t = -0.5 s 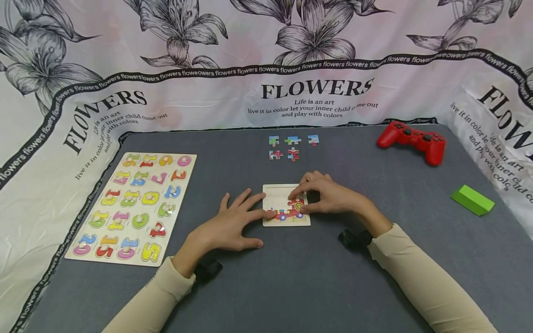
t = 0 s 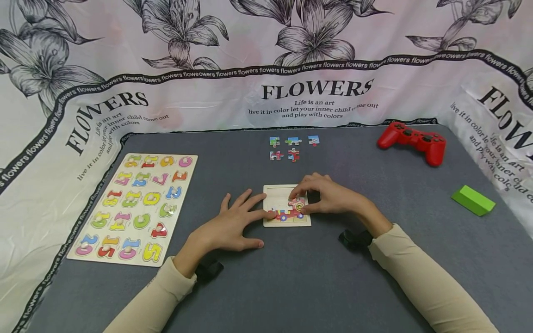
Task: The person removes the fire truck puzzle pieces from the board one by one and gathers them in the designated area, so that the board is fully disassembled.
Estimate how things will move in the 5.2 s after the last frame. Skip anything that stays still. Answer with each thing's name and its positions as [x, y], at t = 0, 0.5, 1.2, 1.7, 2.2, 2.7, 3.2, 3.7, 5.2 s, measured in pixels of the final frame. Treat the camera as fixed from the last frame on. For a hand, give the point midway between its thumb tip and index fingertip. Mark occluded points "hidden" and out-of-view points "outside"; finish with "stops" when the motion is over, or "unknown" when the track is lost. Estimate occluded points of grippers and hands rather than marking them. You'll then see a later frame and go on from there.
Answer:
red and yellow jigsaw piece: [298, 203] [298, 204] [298, 203] [298, 200] [306, 184] [314, 158] stops
right hand: [299, 206] [299, 206] [300, 203] [300, 200] [310, 183] [318, 158] [315, 155] [316, 155] [311, 160]

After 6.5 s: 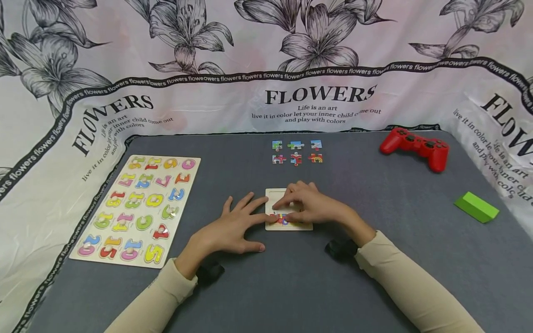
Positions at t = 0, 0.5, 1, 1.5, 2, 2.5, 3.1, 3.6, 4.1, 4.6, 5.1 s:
red and white striped corner jigsaw piece: [274, 219] [275, 218] [275, 217] [275, 217] [275, 217] [275, 217] [275, 217] [275, 217] [275, 216] [276, 216] [281, 204]

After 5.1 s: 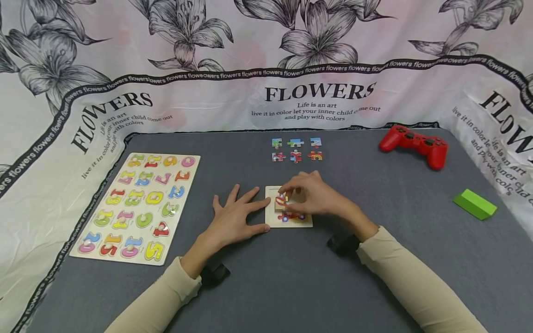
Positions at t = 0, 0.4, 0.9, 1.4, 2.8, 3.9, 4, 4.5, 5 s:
red and white striped corner jigsaw piece: [281, 202] [285, 192] [283, 179] [278, 175] stops
right hand: [287, 202] [290, 192] [289, 179] [283, 174] [281, 173] [296, 180] [297, 185] [293, 211] [293, 213]

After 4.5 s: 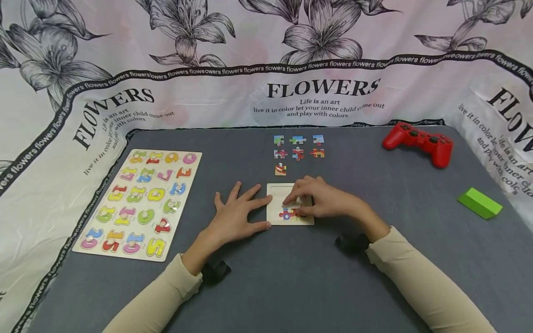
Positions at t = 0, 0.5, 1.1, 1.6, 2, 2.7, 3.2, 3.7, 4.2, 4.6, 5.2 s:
red jigsaw piece with wheel and side tabs: [288, 215] [289, 214] [289, 214] [289, 214] [289, 214] [289, 214] [290, 212] [291, 205] [295, 198] [299, 187] [302, 177]
right hand: [294, 209] [294, 211] [295, 212] [295, 213] [295, 213] [292, 217] [292, 214] [293, 206] [298, 198] [302, 187] [304, 177]

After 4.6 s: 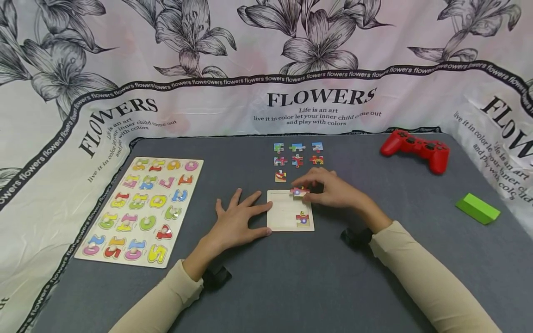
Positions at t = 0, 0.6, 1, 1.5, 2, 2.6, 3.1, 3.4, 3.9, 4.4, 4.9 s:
red jigsaw piece with wheel and side tabs: [299, 192] [301, 183] [300, 179] stops
right hand: [302, 193] [303, 183] [301, 179] [301, 178] [301, 177] [301, 176] [305, 179] [303, 192] [301, 209] [303, 221] [303, 223]

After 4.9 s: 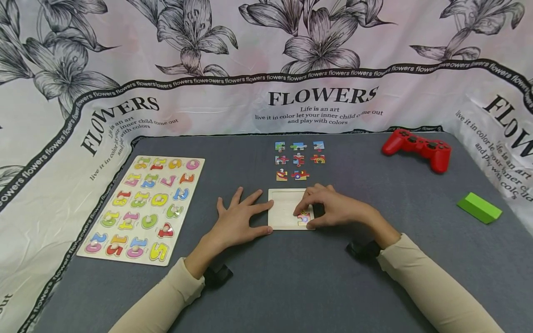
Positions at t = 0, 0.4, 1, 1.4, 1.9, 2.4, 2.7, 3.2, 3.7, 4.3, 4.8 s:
red corner jigsaw piece with wheel: [304, 218] [304, 218] [304, 218] [303, 218] [303, 215] [306, 203] [312, 194] [320, 182] [321, 177] stops
right hand: [304, 222] [305, 221] [304, 221] [304, 221] [304, 218] [308, 206] [314, 195] [320, 183] [323, 177] stops

